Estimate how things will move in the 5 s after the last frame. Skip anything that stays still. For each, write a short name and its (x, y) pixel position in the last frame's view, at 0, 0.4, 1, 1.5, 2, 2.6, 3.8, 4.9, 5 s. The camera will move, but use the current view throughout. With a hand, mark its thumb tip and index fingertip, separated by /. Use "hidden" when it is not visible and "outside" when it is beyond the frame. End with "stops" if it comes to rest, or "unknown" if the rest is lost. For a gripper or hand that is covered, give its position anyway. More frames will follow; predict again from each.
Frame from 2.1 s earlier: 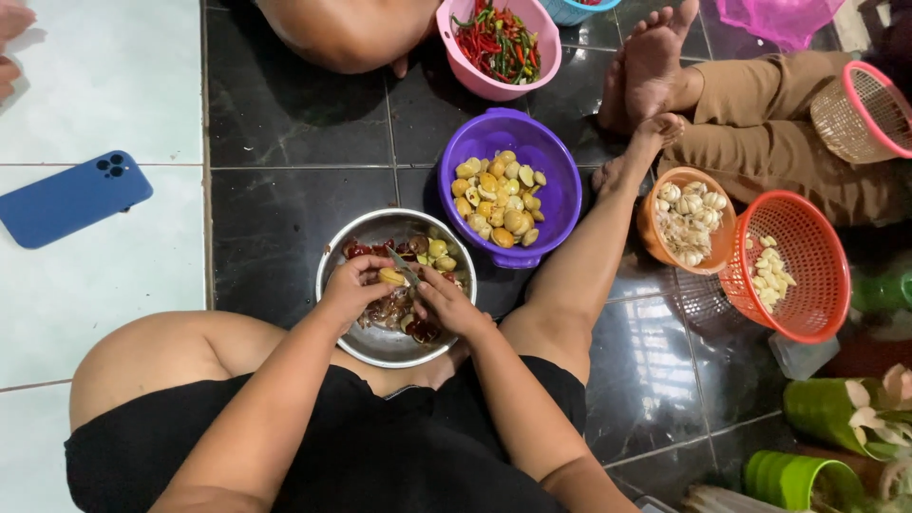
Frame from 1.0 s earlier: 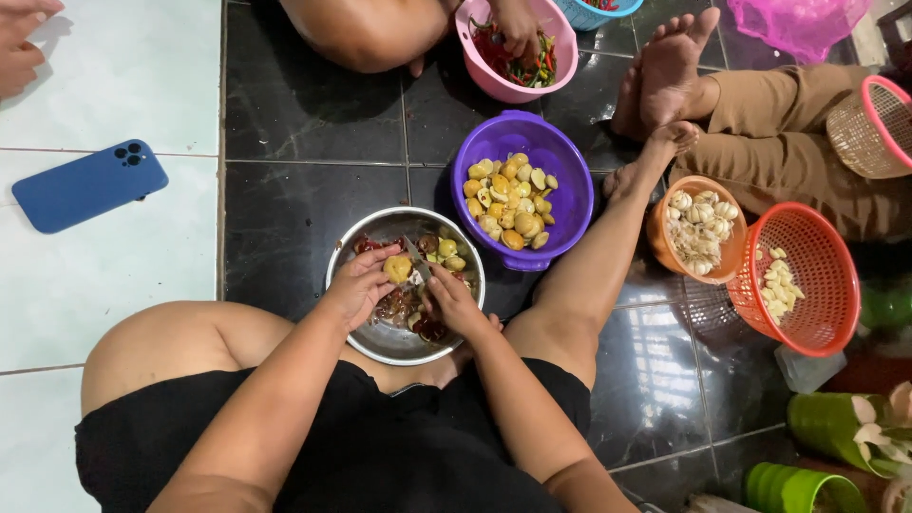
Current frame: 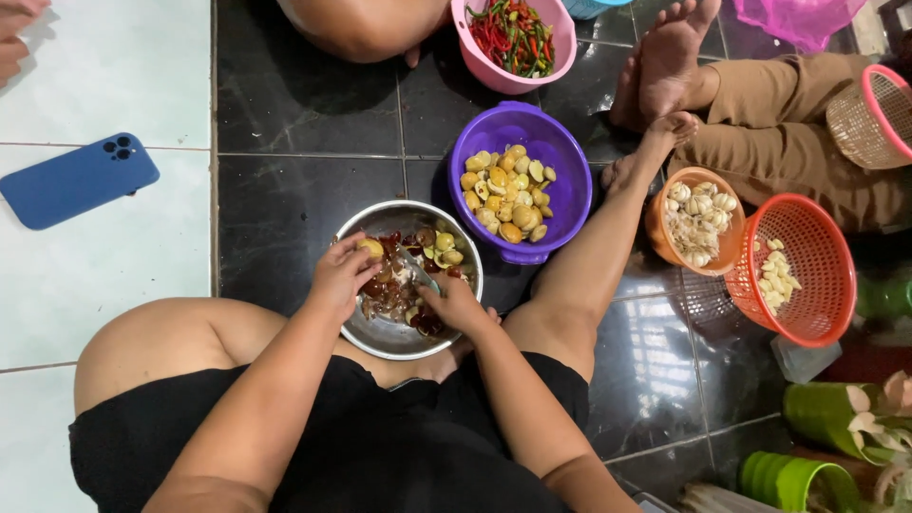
small knife with teal handle: (420, 274) (432, 267) (503, 257) (468, 249) (477, 247) (505, 241) (435, 245) (403, 264) (402, 268)
yellow jengkol bean: (370, 249) (388, 266) hidden hidden hidden hidden hidden hidden hidden
pale jengkol bean: hidden hidden hidden hidden hidden hidden (394, 292) (387, 263) (389, 264)
left hand: (366, 250)/(361, 236) (402, 275)/(388, 254) (413, 291)/(414, 282) (408, 280)/(406, 270) (417, 292)/(412, 279) (411, 276)/(402, 269) (398, 308)/(391, 288) (398, 280)/(382, 262) (396, 280)/(381, 264)
right hand: (419, 293)/(422, 283) (416, 301)/(428, 260) (511, 243)/(501, 245) (458, 258)/(459, 240) (465, 257)/(461, 243) (487, 249)/(488, 234) (447, 260)/(437, 251) (418, 276)/(401, 262) (417, 277)/(400, 262)

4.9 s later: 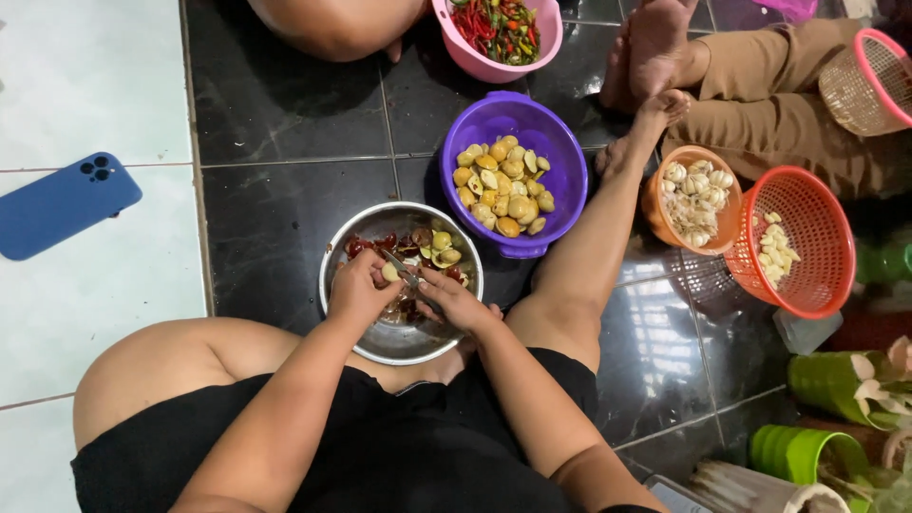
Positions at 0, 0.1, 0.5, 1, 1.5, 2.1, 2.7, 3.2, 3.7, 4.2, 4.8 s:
small knife with teal handle: (406, 274) (405, 277) (411, 275) (424, 269) (421, 268) (424, 271) (442, 270) (446, 285) (498, 245) (501, 249) (477, 255)
pale jengkol bean: (389, 272) (391, 272) (393, 270) (400, 263) (404, 269) (387, 256) (425, 274) (444, 261) (465, 247) (487, 187) (487, 187)
left hand: (401, 289)/(383, 272) (398, 289)/(382, 273) (403, 288)/(386, 272) (393, 270)/(401, 264) (391, 269)/(401, 267) (394, 265)/(381, 254) (416, 304)/(412, 271) (400, 307)/(402, 297) (412, 322)/(411, 307) (409, 323)/(417, 307) (415, 315)/(408, 294)
right hand: (422, 284)/(403, 271) (421, 286)/(403, 272) (426, 282)/(406, 269) (435, 274)/(419, 258) (435, 278)/(415, 262) (428, 287)/(434, 248) (427, 285)/(445, 237) (432, 292)/(458, 247) (471, 251)/(488, 232) (489, 246)/(498, 225) (457, 261)/(470, 235)

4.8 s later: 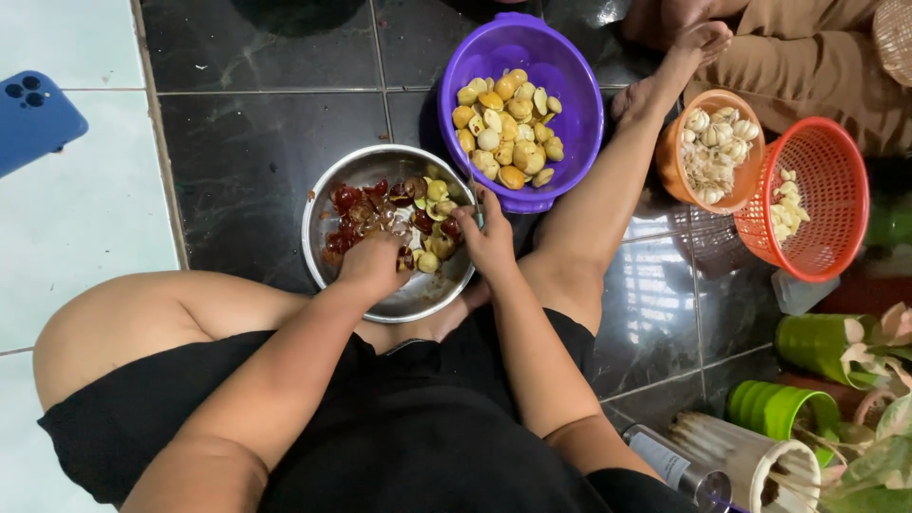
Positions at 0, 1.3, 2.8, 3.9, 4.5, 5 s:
small knife with teal handle: (477, 208) (415, 234) (419, 245) (434, 228) (437, 234) (529, 199)
yellow-green jengkol bean: hidden (392, 225) (401, 247) (414, 226) (415, 233) hidden
left hand: (407, 270)/(400, 246) (384, 222)/(389, 214) (383, 225)/(393, 232) (399, 225)/(405, 219) (408, 226)/(404, 235) (388, 226)/(379, 215)
right hand: (455, 214)/(471, 186) (433, 234)/(408, 214) (404, 264)/(410, 237) (447, 236)/(429, 216) (416, 260)/(421, 216) (511, 191)/(520, 185)

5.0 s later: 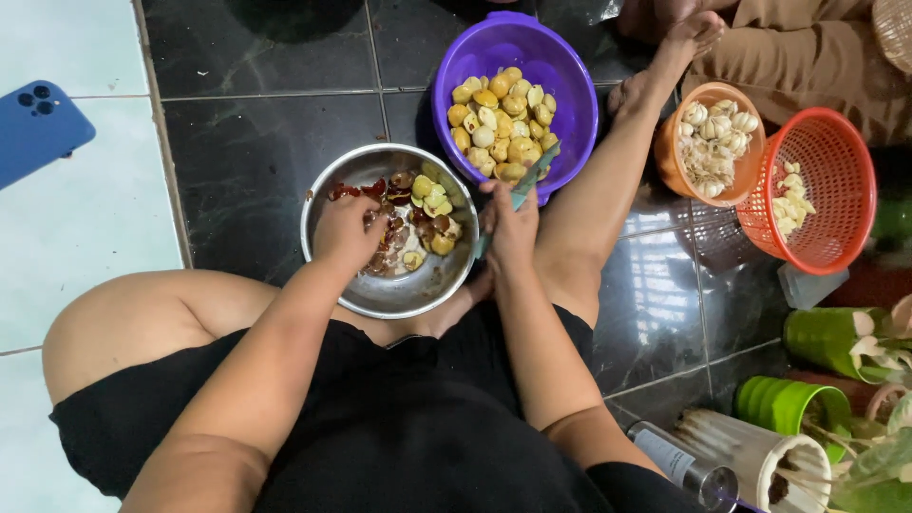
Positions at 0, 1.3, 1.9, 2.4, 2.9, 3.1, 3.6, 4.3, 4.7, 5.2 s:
small knife with teal handle: (522, 190) (410, 232) (409, 221) (406, 227) (407, 225) (407, 222) (410, 217) (410, 221) (405, 228) (430, 220)
yellow jengkol bean: hidden hidden (381, 204) (383, 211) (385, 210) (384, 210) (388, 211) (386, 221) (382, 222) (375, 209)
left hand: (384, 222)/(375, 211) (400, 230)/(394, 228) (388, 220)/(380, 189) (400, 230)/(382, 194) (402, 230)/(382, 194) (398, 227)/(381, 195) (394, 226)/(385, 195) (397, 240)/(385, 207) (393, 240)/(383, 207) (366, 204)/(377, 203)
right hand: (504, 182)/(512, 176) (427, 238)/(404, 217) (425, 228)/(403, 209) (419, 234)/(398, 206) (420, 234)/(397, 206) (422, 231)/(398, 206) (424, 229)/(401, 207) (424, 235)/(405, 213) (419, 235)/(399, 219) (415, 237)/(414, 222)

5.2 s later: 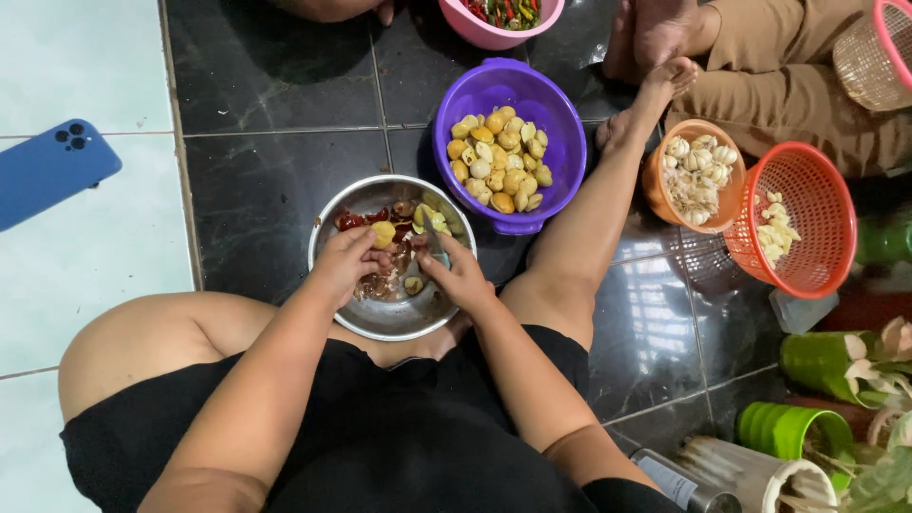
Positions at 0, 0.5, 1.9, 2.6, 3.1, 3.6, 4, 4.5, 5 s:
small knife with teal handle: (433, 242) (421, 250) (525, 212) (517, 211) (522, 209) (515, 208) (508, 206) (489, 212) (463, 227)
yellow jengkol bean with brown skin: hidden hidden hidden hidden hidden hidden hidden (446, 228) (417, 228)
left hand: (374, 229)/(384, 228) (380, 236)/(374, 236) (404, 250)/(394, 253) (415, 217)/(418, 209) (467, 172)/(466, 163) (433, 238)/(415, 244) (442, 242)/(425, 224) (444, 241)/(438, 219) (416, 240)/(412, 216)
right hand: (419, 258)/(418, 244) (404, 269)/(415, 243) (507, 213)/(518, 199) (496, 215)/(504, 200) (501, 215)/(510, 199) (493, 216)/(503, 198) (488, 218)/(492, 201) (472, 224)/(474, 205) (446, 237)/(441, 214)

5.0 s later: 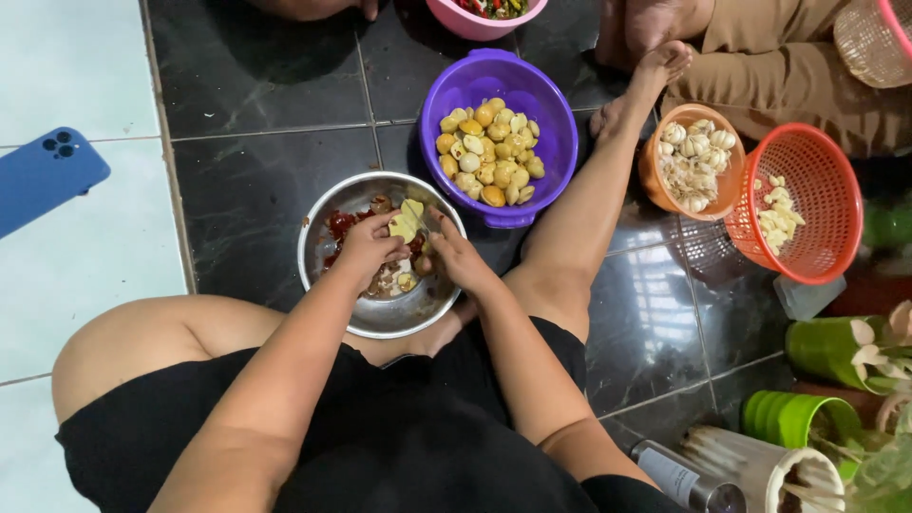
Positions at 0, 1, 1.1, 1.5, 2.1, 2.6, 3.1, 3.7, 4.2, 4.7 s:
small knife with teal handle: (447, 224) (394, 257) (389, 252) (385, 258) (384, 257) (382, 255) (383, 250) (388, 248) (385, 252) (388, 245)
yellow jengkol bean with brown skin: (403, 227) (367, 246) (368, 246) (365, 248) (363, 245) stops
left hand: (402, 239)/(398, 215) (363, 250)/(366, 238) (369, 251)/(370, 243) (364, 247)/(366, 237) (364, 247)/(360, 226) (359, 249)/(350, 225) (356, 245)/(352, 223) (354, 248)/(358, 225) stops
right hand: (431, 235)/(426, 212) (404, 258)/(386, 257) (403, 259)/(382, 253) (400, 263)/(379, 241) (398, 259)/(376, 237) (393, 258)/(372, 240) (400, 255)/(376, 235) stops

